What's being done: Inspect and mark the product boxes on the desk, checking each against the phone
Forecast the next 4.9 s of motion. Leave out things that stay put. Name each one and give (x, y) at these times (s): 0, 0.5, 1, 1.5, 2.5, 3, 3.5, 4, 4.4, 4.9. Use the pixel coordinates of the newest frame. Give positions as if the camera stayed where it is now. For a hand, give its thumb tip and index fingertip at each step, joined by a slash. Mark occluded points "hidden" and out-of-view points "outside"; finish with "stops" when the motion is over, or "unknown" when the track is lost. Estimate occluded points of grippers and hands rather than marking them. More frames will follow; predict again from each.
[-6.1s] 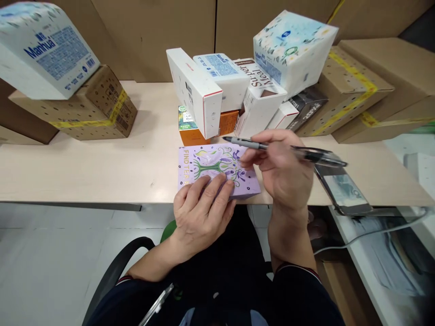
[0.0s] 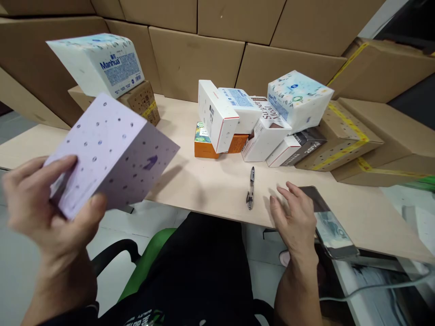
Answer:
black and clear pen: (251, 187) (251, 187) (251, 187) (251, 187) hidden hidden hidden (267, 196) (264, 189) (355, 211)
white power bank box: (217, 115) (217, 115) (212, 101) (190, 138) (219, 178) (223, 181) (219, 179) (221, 183) (218, 174) (218, 176)
right hand: (273, 199)/(276, 189) (270, 199)/(271, 191) (273, 199)/(273, 193) (276, 199)/(276, 192) (254, 195)/(250, 184) (259, 197)/(253, 183) (265, 198)/(254, 181) (261, 192)/(260, 183) (264, 190)/(263, 188) (337, 209)/(330, 190)

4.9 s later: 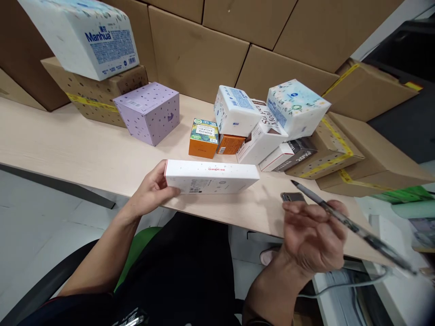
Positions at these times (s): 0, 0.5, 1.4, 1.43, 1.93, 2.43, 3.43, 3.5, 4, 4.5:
black and clear pen: (347, 223) (297, 180) (296, 181) (296, 181) (306, 195) (257, 189) (259, 193) stops
smartphone in clear case: (294, 199) (294, 199) (294, 199) (294, 199) (294, 199) (294, 199) (318, 249) (296, 246) (241, 224) (235, 220)
white power bank box: (211, 177) (210, 179) (209, 180) (209, 180) (211, 179) (209, 180) (211, 180) (212, 180) (197, 182) (195, 182)
right hand: (326, 218)/(322, 199) (278, 169)/(275, 168) (264, 172)/(261, 178) (264, 172)/(261, 178) (286, 179)/(285, 175) (265, 192)/(257, 178) (333, 259)/(288, 209) (321, 251)/(275, 209) (266, 211)/(206, 210) (260, 204)/(208, 205)

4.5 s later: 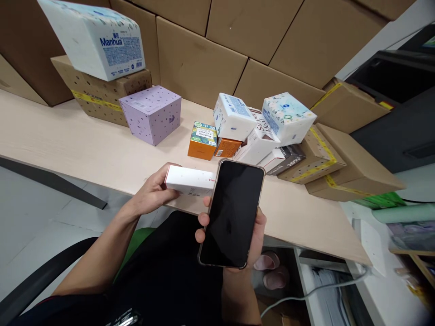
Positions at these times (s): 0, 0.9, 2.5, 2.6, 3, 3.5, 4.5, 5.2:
smartphone in clear case: (232, 214) (302, 223) (295, 216) (295, 215) (297, 222) stops
white power bank box: (194, 181) (211, 181) hidden (129, 74) stops
small orange and green box: (203, 140) (203, 140) (203, 140) (203, 140) (204, 139) (209, 167) (219, 180) (220, 180)
right hand: (255, 201)/(207, 201) (301, 225)/(311, 208) (278, 215)/(289, 205) (278, 215)/(288, 206) (250, 207)/(253, 200) (252, 206)/(253, 199) (247, 200)/(249, 191) (237, 196)/(244, 179)

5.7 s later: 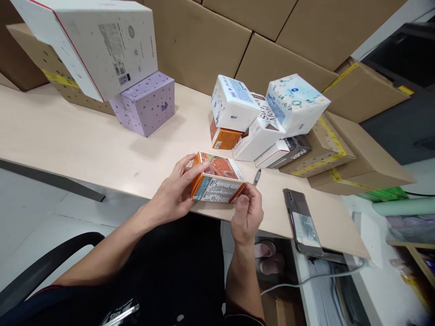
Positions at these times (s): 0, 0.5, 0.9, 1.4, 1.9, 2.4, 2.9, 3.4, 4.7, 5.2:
black and clear pen: (257, 178) (257, 178) (257, 178) (256, 180) (276, 186) (285, 194) (264, 179) (259, 177) (252, 195) (252, 195)
smartphone in clear case: (303, 223) (303, 223) (303, 223) (303, 223) (303, 223) (303, 223) (303, 223) (303, 223) (303, 223) (297, 214)
small orange and green box: (217, 178) (203, 176) (216, 174) (216, 174) (207, 173) (215, 181) (213, 182) (212, 182) (216, 182) (216, 182)
left hand: (197, 192)/(208, 163) (200, 200)/(180, 147) (216, 196)/(203, 145) (207, 196)/(195, 144) (207, 194)/(192, 146) (210, 200)/(209, 154) (211, 203)/(212, 157) stops
right hand: (240, 196)/(241, 182) (231, 194)/(231, 177) (235, 191)/(228, 187) (251, 188)/(256, 174) (268, 196)/(274, 185) (300, 194)/(285, 186) (243, 169)/(241, 173) (236, 169)/(231, 174) (257, 189)/(257, 174) (285, 207)/(305, 202)

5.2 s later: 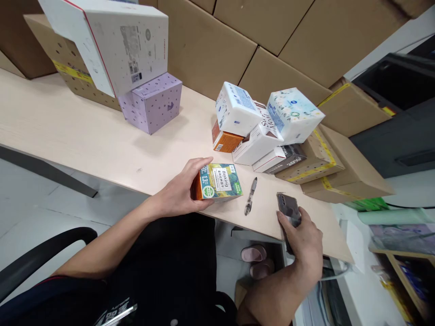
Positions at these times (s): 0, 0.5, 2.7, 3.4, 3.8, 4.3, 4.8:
smartphone in clear case: (291, 217) (306, 244) (293, 231) (289, 220) (296, 232) stops
small orange and green box: (217, 182) (218, 183) (215, 182) (175, 138) (183, 119) (177, 116) (177, 116)
small white and blue tissue pack: (238, 109) (238, 109) (238, 109) (238, 109) (238, 109) (238, 108) (219, 170)
left hand: (211, 201)/(216, 158) (210, 201)/(216, 158) (210, 202)/(215, 159) (183, 155)/(176, 131) (197, 138)/(188, 117) (235, 108)/(223, 91) (194, 156)/(203, 148)
right hand: (279, 210)/(297, 207) (326, 253)/(294, 208) (287, 223)/(298, 211) (280, 218)/(296, 205) (252, 209)/(258, 196) (255, 206)/(253, 199) (254, 207)/(254, 200)

